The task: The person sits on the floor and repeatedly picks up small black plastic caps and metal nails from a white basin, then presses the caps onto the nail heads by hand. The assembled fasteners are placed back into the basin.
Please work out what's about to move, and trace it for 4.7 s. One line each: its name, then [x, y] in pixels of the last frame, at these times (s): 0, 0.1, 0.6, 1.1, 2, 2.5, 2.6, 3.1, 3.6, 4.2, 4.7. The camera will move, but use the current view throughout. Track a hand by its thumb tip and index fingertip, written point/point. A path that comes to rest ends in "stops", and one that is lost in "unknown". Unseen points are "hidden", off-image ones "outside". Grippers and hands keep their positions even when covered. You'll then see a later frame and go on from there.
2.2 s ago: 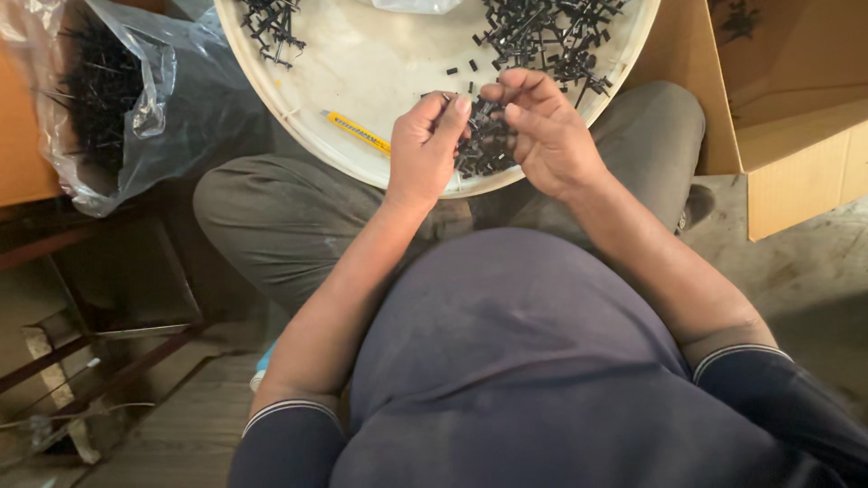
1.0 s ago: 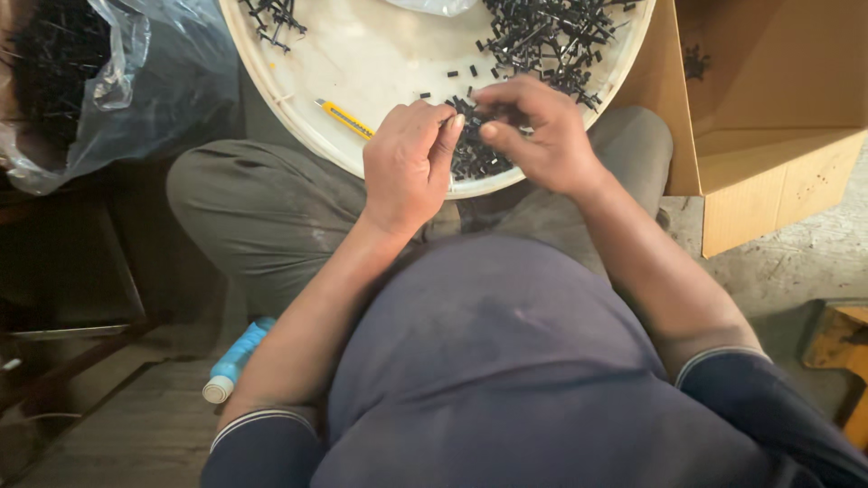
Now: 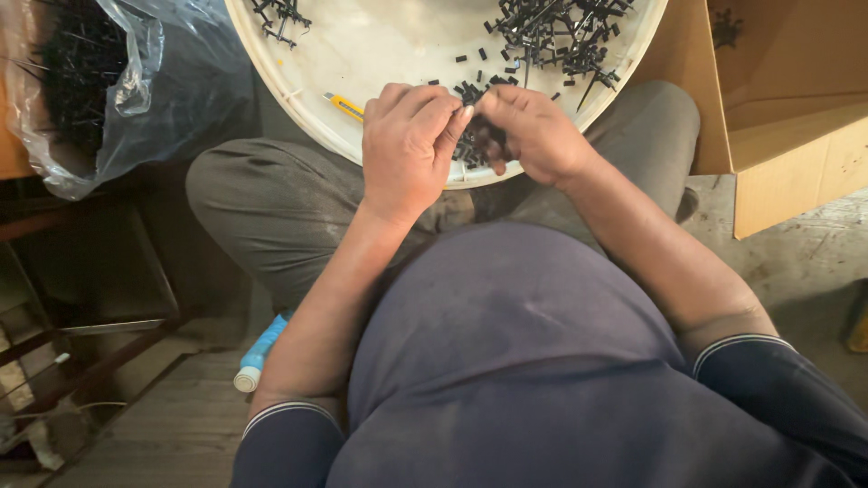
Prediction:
bunch of black capped nails: hidden hidden [423, 96] [433, 108] [407, 128] [396, 137] [396, 140] hidden hidden [473, 161] [452, 134]
left hand: [469, 112]/[458, 108] [469, 116]/[455, 114] [436, 83]/[431, 119] [462, 106]/[442, 126] [479, 145]/[461, 148] [389, 104]/[393, 114] [397, 103]/[391, 121] [483, 133]/[476, 105] [465, 108]/[458, 109] [492, 135]/[486, 127] [474, 108]/[467, 103]
right hand: [488, 95]/[477, 120] [473, 119]/[484, 130] [491, 89]/[503, 94] [478, 115]/[472, 112] [465, 155]/[472, 165] [570, 75]/[570, 69] [577, 63]/[580, 64] [514, 98]/[525, 95] [526, 79]/[516, 82] [499, 74]/[503, 97] [474, 121]/[487, 126]

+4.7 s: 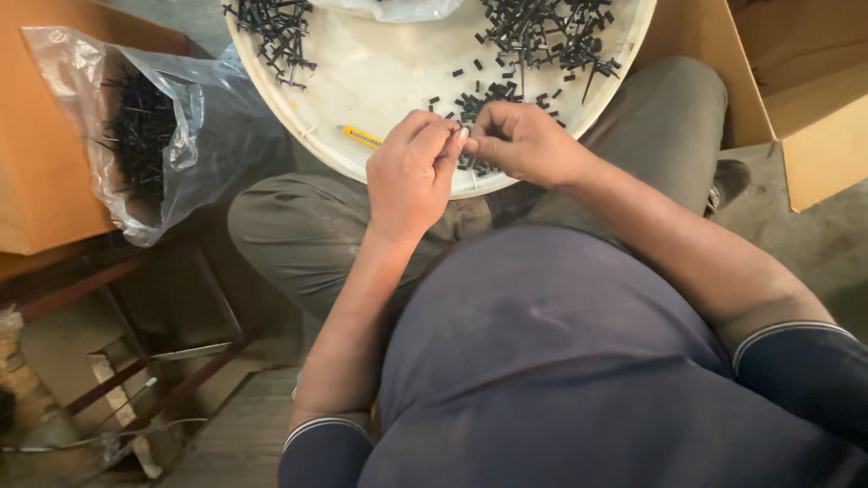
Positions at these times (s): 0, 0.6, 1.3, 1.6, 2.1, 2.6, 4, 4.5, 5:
bunch of black capped nails: [442, 160] [420, 136] [421, 144] [421, 147] [395, 156] [405, 155] hidden hidden [421, 115]
dark metal nail: [589, 84] [589, 84] [589, 84] [589, 84] [582, 91] [575, 97] hidden hidden hidden
left hand: [460, 135]/[453, 132] [446, 123]/[435, 142] [456, 141]/[448, 142] [441, 133]/[434, 158] [386, 130]/[389, 137] [389, 125]/[401, 129] [485, 104]/[473, 108] [496, 121]/[485, 119] [486, 116]/[478, 113]
right hand: [470, 145]/[484, 147] [488, 125]/[477, 119] [482, 140]/[479, 151] [467, 171]/[477, 167] [592, 90]/[590, 97] [578, 56]/[599, 53] [516, 101]/[523, 113] [507, 96]/[522, 108] [506, 124]/[515, 134]

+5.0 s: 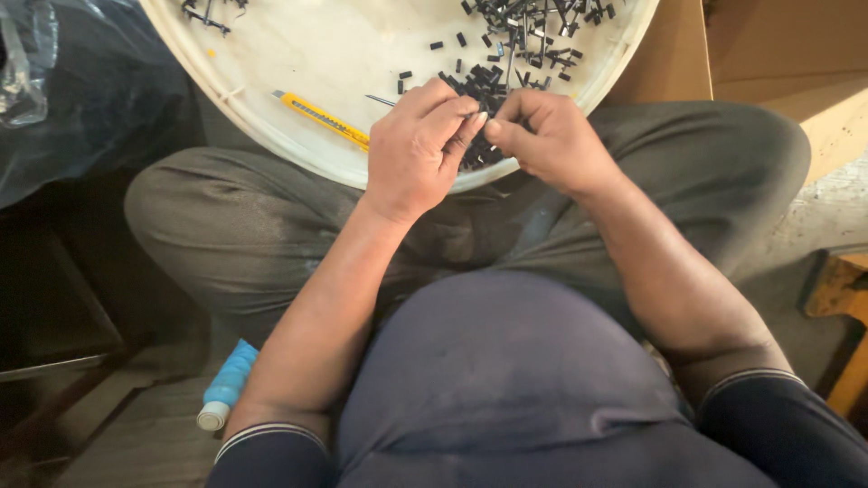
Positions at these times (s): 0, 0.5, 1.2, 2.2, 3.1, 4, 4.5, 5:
bunch of black capped nails: [396, 106] [424, 108] hidden [384, 105] [327, 86] [498, 152] [475, 122] [398, 51]
left hand: [479, 116]/[469, 111] [452, 97]/[455, 117] [485, 110]/[460, 130] [381, 56]/[381, 84] [315, 27]/[326, 23] [513, 123]/[510, 115] [485, 95]/[489, 85] [428, 47]/[418, 69]
right hand: [491, 122]/[500, 133] [539, 101]/[537, 99] [497, 112]/[506, 112] [512, 118]/[518, 125] [401, 127]/[430, 104] [510, 70]/[527, 97] [495, 88]/[490, 105] [449, 91]/[459, 94]

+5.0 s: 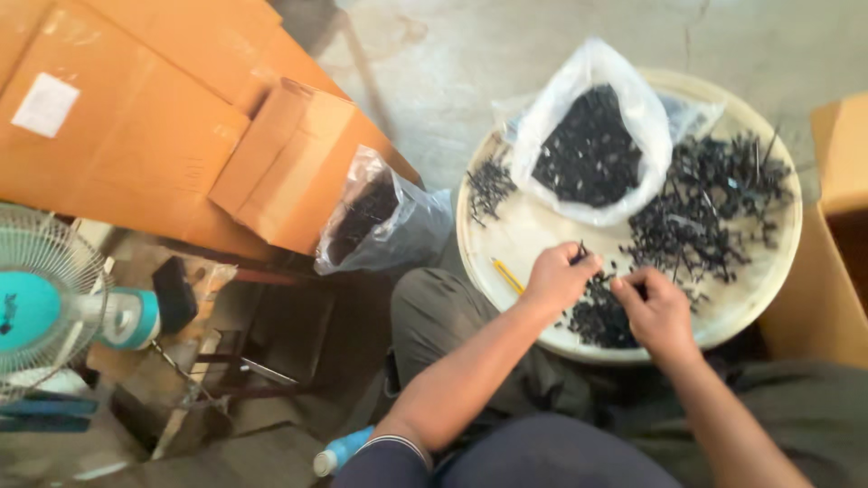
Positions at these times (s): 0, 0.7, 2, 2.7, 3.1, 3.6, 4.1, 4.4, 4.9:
bunch of black capped nails: [580, 255] [564, 264] hidden [463, 199] hidden hidden hidden hidden hidden
left hand: [599, 257]/[591, 267] [592, 264]/[587, 276] [630, 292]/[616, 293] [479, 200]/[473, 204] [686, 374]/[690, 310] outside [642, 307]/[639, 279] [627, 310]/[616, 277] [645, 310]/[648, 304]
right hand: [609, 286]/[618, 290] [641, 291]/[643, 296] [631, 301]/[632, 310] [609, 298]/[622, 303] [622, 311]/[630, 313] [629, 330]/[629, 320] [674, 306]/[683, 306] [686, 306]/[690, 303] [661, 311]/[674, 302]

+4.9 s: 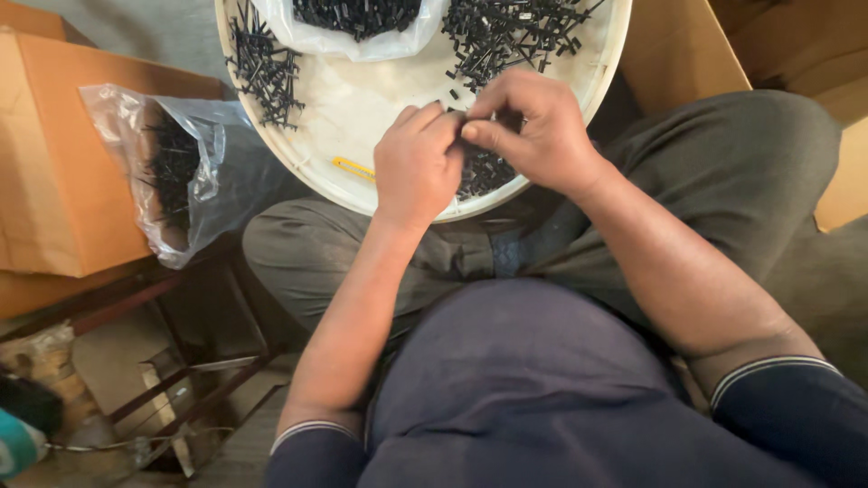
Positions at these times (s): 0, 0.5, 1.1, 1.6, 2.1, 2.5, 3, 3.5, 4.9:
small bunch of black capped nails: hidden hidden [453, 118] [431, 111] [425, 118] [418, 132] [412, 146] [404, 174] [427, 149]
left hand: [460, 133]/[458, 125] [468, 123]/[452, 133] [465, 120]/[453, 120] [451, 111]/[439, 126] [451, 116]/[433, 135] [474, 127]/[458, 135] [434, 132]/[424, 151] [409, 137]/[394, 148] [451, 126]/[447, 126]
right hand: [473, 126]/[482, 109] [476, 127]/[484, 123] [486, 117]/[477, 129] [471, 140]/[481, 130] [476, 131]/[473, 121] [490, 92]/[494, 116] [457, 159]/[466, 154] [541, 73]/[545, 72] [469, 124]/[473, 117]

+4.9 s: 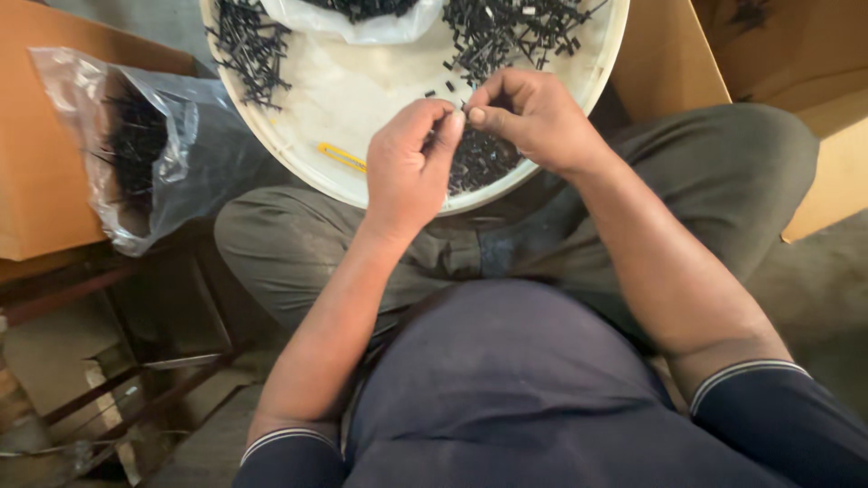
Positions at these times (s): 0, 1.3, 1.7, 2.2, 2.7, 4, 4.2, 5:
small bunch of black capped nails: [431, 138] [371, 127] [394, 113] [393, 117] [391, 120] [397, 151] [391, 148] hidden
left hand: [459, 116]/[453, 115] [372, 104]/[379, 133] [418, 111]/[412, 130] [434, 109]/[421, 118] [387, 90]/[389, 112] [412, 142]/[418, 134] [408, 138]/[412, 136] [416, 135]/[407, 129]
right hand: [474, 115]/[477, 109] [437, 90]/[448, 88] [439, 108]/[440, 110] [457, 93]/[457, 110] [468, 76]/[478, 83] [453, 157]/[455, 139] [441, 156]/[443, 135] [471, 106]/[465, 114]

